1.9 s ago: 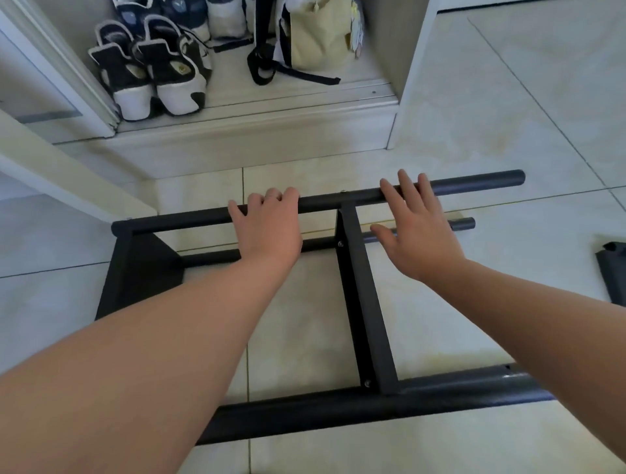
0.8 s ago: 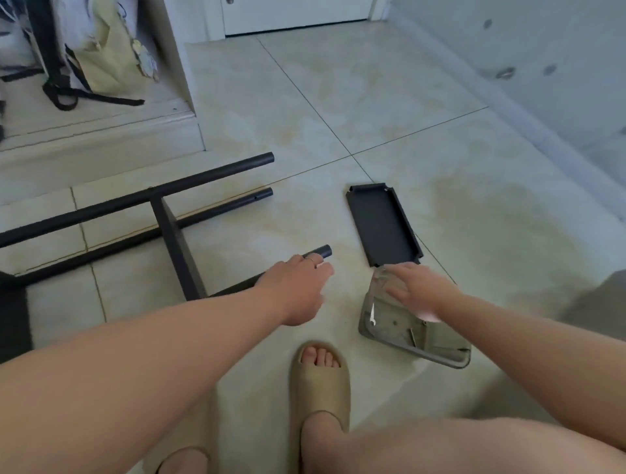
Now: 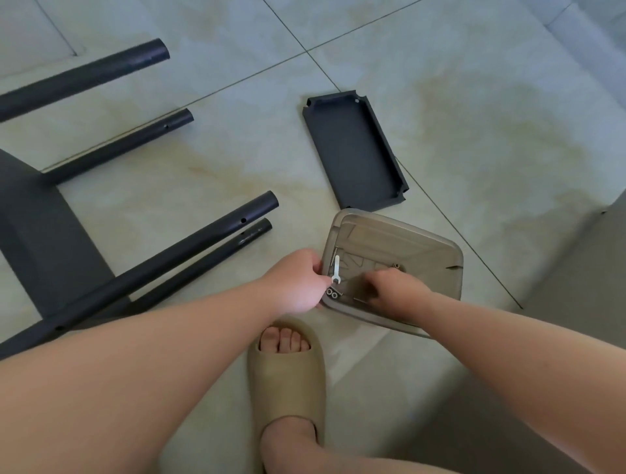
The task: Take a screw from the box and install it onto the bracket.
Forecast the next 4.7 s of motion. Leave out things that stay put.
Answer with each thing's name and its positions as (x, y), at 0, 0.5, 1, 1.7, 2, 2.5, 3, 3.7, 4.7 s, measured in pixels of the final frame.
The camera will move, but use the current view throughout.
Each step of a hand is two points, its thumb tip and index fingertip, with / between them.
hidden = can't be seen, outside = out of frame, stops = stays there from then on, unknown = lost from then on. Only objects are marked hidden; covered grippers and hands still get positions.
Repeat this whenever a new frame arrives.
silver screw: hidden hidden (363, 258) (250, 283) (180, 299) (14, 336) (22, 341) (38, 346) hidden
left hand: (327, 276)/(330, 283) (319, 274)/(318, 281) (286, 268)/(276, 246) outside outside (26, 349)/(30, 309) (42, 337)/(57, 303) (42, 341)/(64, 300) (40, 341)/(69, 301)
right hand: (372, 297)/(367, 287) (364, 292)/(362, 291) (361, 268)/(362, 269) outside outside (55, 318)/(23, 342) (71, 320)/(35, 349) (61, 330)/(51, 345) (67, 323)/(58, 318)

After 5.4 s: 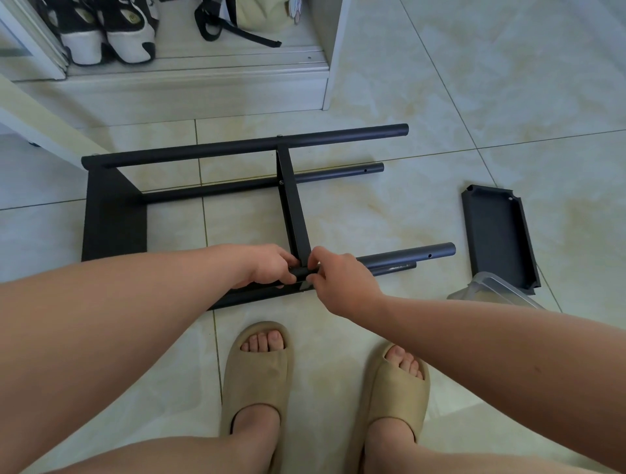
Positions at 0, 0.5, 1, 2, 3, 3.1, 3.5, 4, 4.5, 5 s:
left hand: (291, 280)/(298, 266) (291, 278)/(303, 272) (292, 280)/(303, 278) (294, 280)/(298, 266) (421, 297)/(416, 274) (443, 311)/(435, 288) (461, 316)/(449, 311) (461, 314)/(456, 314) (465, 313)/(455, 312) (411, 242)/(419, 271)
right hand: (311, 270)/(312, 268) (311, 267)/(310, 263) (309, 270)/(303, 262) (303, 277)/(319, 272) (489, 313)/(483, 285) (504, 321)/(500, 304) (489, 329)/(475, 321) (446, 333)/(433, 328) (460, 329)/(452, 324) (462, 270)/(458, 258)

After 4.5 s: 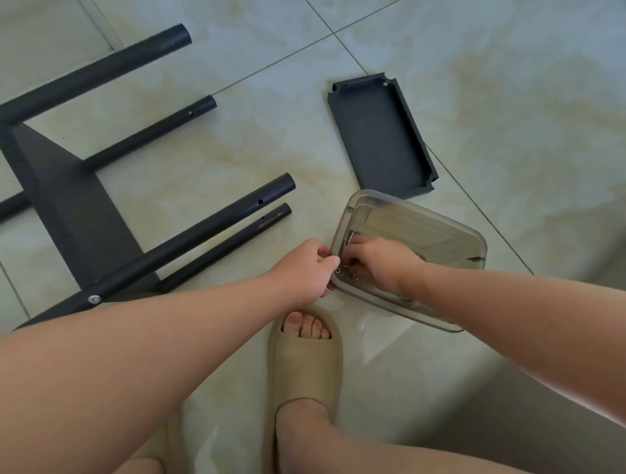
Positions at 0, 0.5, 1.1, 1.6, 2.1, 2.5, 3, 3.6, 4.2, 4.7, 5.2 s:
silver screw: (94, 299) (94, 299) (94, 299) (83, 301) stops
left hand: (336, 253)/(331, 253) (195, 201)/(227, 235) (35, 248)/(51, 226) (79, 267)/(91, 260) (95, 284)/(105, 278) (93, 287)/(105, 283) (95, 285)/(114, 280) (97, 284)/(103, 284) (101, 280)/(112, 282) (102, 281)/(105, 283) (101, 282)/(105, 283)
right hand: (352, 265)/(346, 262) (260, 217)/(241, 204) (93, 274)/(95, 247) (78, 316)/(57, 222) (73, 308)/(46, 224) (74, 306)/(54, 228) (74, 306)/(44, 226) (76, 304)/(46, 225) (71, 304)/(47, 225) stops

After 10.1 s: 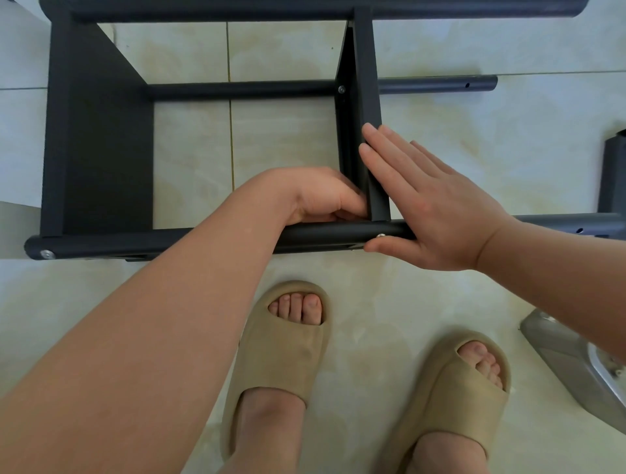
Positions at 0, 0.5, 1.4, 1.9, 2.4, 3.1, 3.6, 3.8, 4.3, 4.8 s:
left hand: (360, 220)/(368, 225) (360, 222)/(371, 226) (362, 221)/(376, 221) (359, 222)/(374, 210) (364, 219)/(372, 222) stops

